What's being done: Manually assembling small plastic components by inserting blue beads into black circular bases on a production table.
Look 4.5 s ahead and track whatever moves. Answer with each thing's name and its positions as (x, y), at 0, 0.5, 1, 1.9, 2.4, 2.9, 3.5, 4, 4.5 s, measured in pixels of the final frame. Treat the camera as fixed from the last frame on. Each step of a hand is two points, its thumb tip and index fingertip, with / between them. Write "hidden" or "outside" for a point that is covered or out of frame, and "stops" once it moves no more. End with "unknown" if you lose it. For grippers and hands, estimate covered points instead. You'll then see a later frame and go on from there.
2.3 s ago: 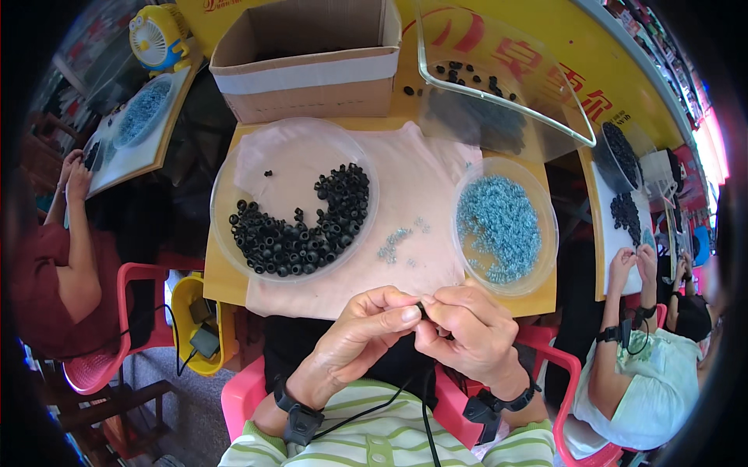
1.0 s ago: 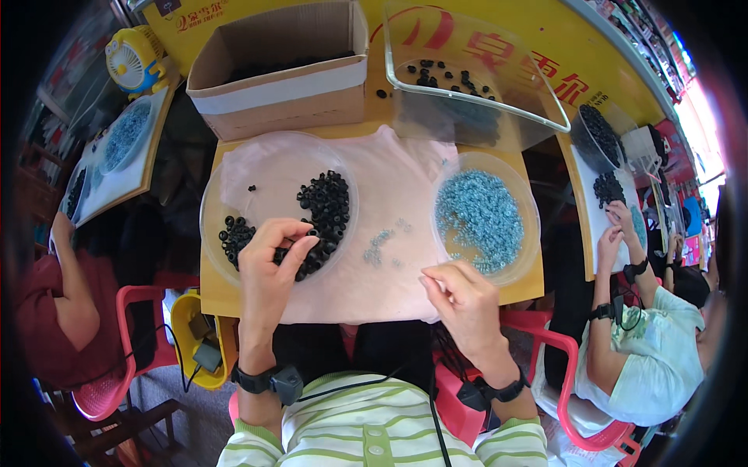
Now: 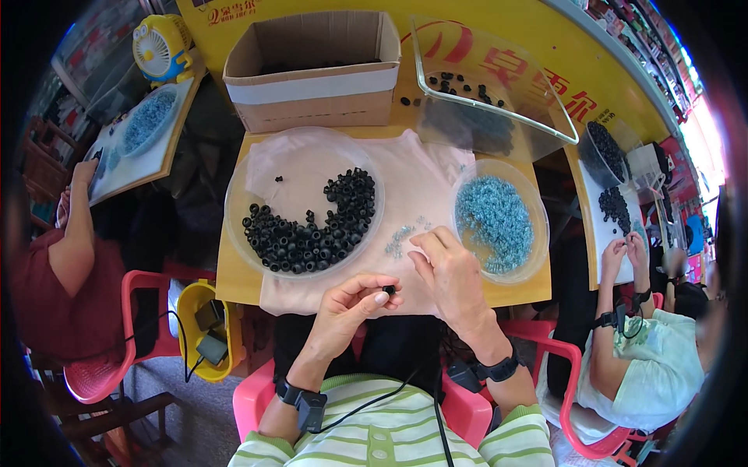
black round base: (389, 290) (388, 297) (394, 303) (401, 304) (392, 299) (389, 296) (406, 311) (409, 313) (427, 297)
small translucent blue bead: hidden (410, 263) (396, 298) hidden hidden hidden hidden hidden hidden
small black insert: hidden hidden hidden (345, 213) (417, 272) (416, 273) (415, 303) (414, 305) hidden
left hand: (381, 294)/(393, 280) (384, 306)/(392, 282) (386, 310)/(393, 294) (393, 309)/(403, 299) (386, 303)/(392, 291) (383, 300)/(387, 288) (398, 319)/(400, 304) (399, 320)/(405, 309) (413, 304)/(421, 291)
right hand: (417, 256)/(418, 244) (419, 271)/(418, 264) (405, 308)/(403, 296) (339, 215)/(345, 212) (426, 282)/(426, 274) (423, 277)/(421, 272) (422, 307)/(420, 300) (415, 325)/(423, 303) (429, 305)/(436, 293)

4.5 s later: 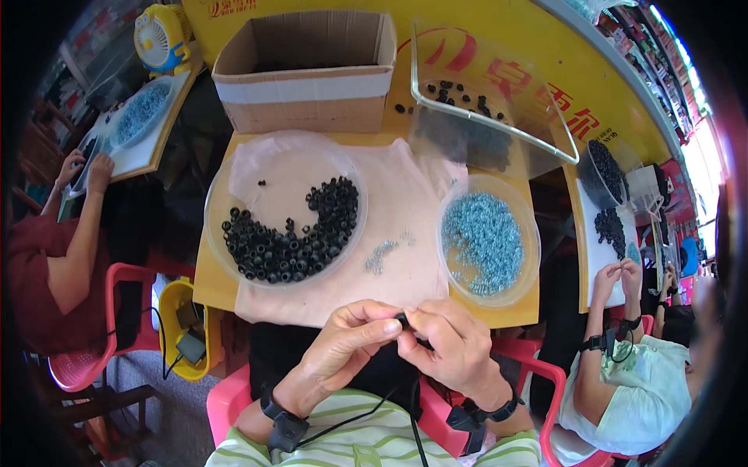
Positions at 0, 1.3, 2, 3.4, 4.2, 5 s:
left hand: (388, 325)/(397, 312) (276, 275)/(271, 219) (265, 218)/(278, 190) (244, 228)/(248, 218) (245, 221)/(251, 205) (303, 228)/(312, 212)
right hand: (404, 328)/(411, 317) (346, 244)/(350, 216) (342, 207)/(335, 194) (419, 334)/(415, 324) (414, 321)/(412, 311) (388, 281)/(391, 264)

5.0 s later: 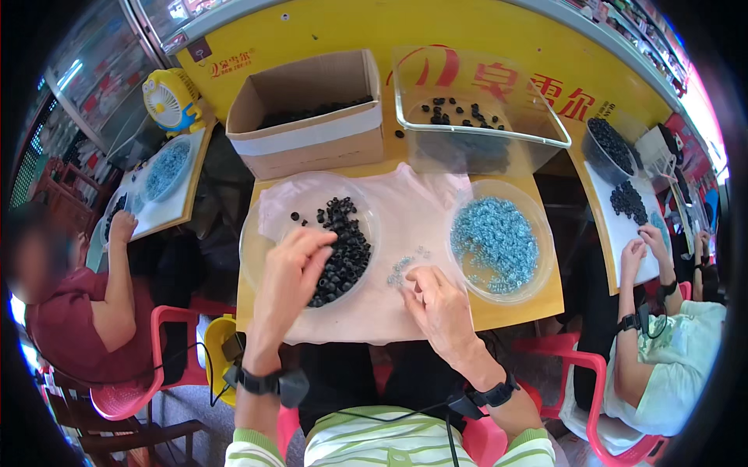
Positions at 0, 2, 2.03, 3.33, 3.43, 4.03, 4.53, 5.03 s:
left hand: (325, 254)/(331, 239) (395, 317)/(398, 304) (395, 317)/(398, 305) (401, 318)/(402, 306) (400, 317)/(401, 305) (384, 301)/(389, 290) (390, 300)/(392, 289) (377, 305)/(382, 278)
right hand: (409, 292)/(410, 276) (413, 311)/(408, 305) (413, 312)/(408, 306) (413, 311)/(412, 311) (413, 312)/(413, 310) (415, 296)/(416, 286) (405, 291)/(407, 285) (416, 291)/(421, 287)

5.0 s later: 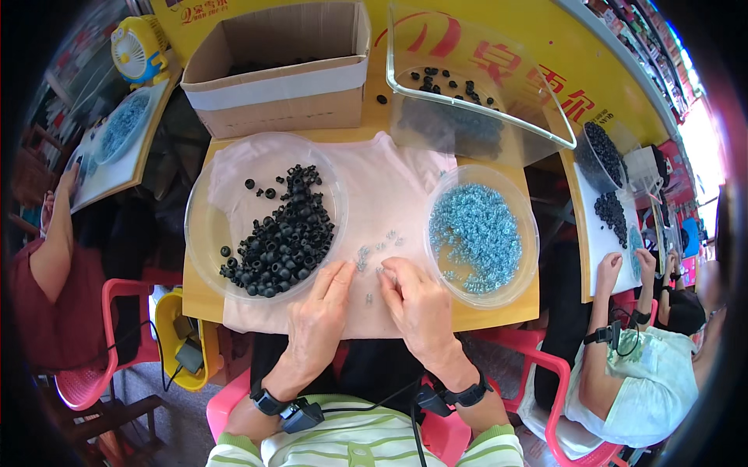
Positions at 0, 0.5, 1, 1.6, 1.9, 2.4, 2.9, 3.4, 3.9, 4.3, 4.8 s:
left hand: (341, 291)/(350, 261) (350, 277)/(352, 259) (361, 305)/(368, 287) (359, 309)/(363, 291) (361, 308)/(365, 287) (361, 311)/(364, 294) (363, 309)/(366, 298) (365, 309)/(366, 295) (364, 306)/(365, 297) (354, 295)/(347, 285) (245, 241)/(244, 233)
right hand: (386, 279)/(392, 276) (382, 291)/(383, 286) (372, 300)/(374, 293) (374, 303)/(371, 301) (378, 300)/(375, 301) (378, 303)/(375, 302) (379, 305)/(376, 302) (381, 303)/(380, 301) (387, 301)/(384, 299) (388, 308)/(392, 302) (391, 312)/(395, 312)

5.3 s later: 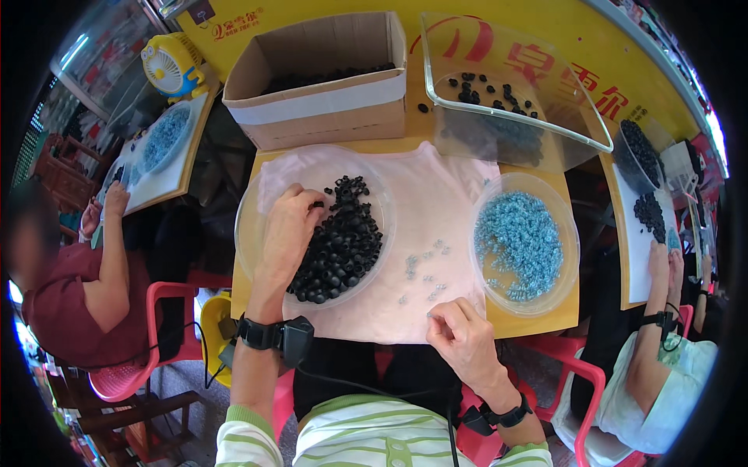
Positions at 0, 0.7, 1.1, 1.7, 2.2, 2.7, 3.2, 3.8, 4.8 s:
small translucent blue bead: hidden (428, 345) (417, 364) (415, 362) hidden hidden hidden hidden hidden
black round base: (318, 204) (391, 326) (400, 352) (404, 357) (386, 330) (363, 315) (364, 315) (366, 322) (407, 338)
small black insert: (308, 204) (308, 204) (308, 204) (308, 204) (308, 204) (308, 204) (313, 208) (369, 320) (412, 335)
left hand: (320, 212)/(321, 201) (387, 335)/(398, 308) (393, 359)/(403, 340) (399, 366)/(405, 344) (384, 338)/(395, 318) (357, 323)/(366, 305) (358, 324)/(364, 306) (357, 330)/(365, 311) (395, 343)/(403, 331)
right hand: (436, 320)/(437, 316) (431, 353)/(438, 347) (425, 369)/(431, 364) (417, 368)/(426, 364) (406, 358)/(395, 331) (321, 205)/(321, 200) (322, 211)/(319, 203) (386, 323)/(378, 311) (420, 343)/(416, 330)

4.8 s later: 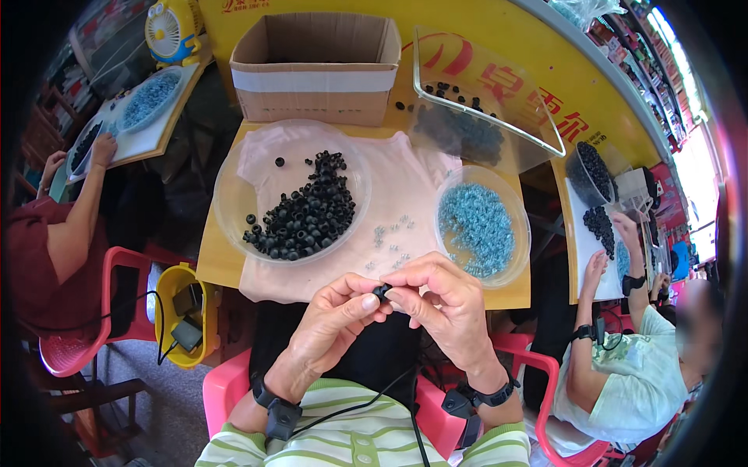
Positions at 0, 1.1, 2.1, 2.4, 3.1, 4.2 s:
black round base: (381, 292) (484, 118) hidden hidden hidden hidden
black round base: (279, 161) hidden (338, 248) (355, 281) (368, 282) (359, 300)
left hand: (368, 298)/(375, 287) (297, 171)/(298, 162) (337, 263)/(339, 235) (343, 284)/(350, 272) (357, 285)/(364, 275) (349, 302)/(358, 292)
right hand: (394, 296)/(391, 281) (482, 128)/(494, 118) (378, 285)/(371, 274) (384, 277)/(383, 267) (378, 302)/(374, 285) (345, 187)/(346, 185)

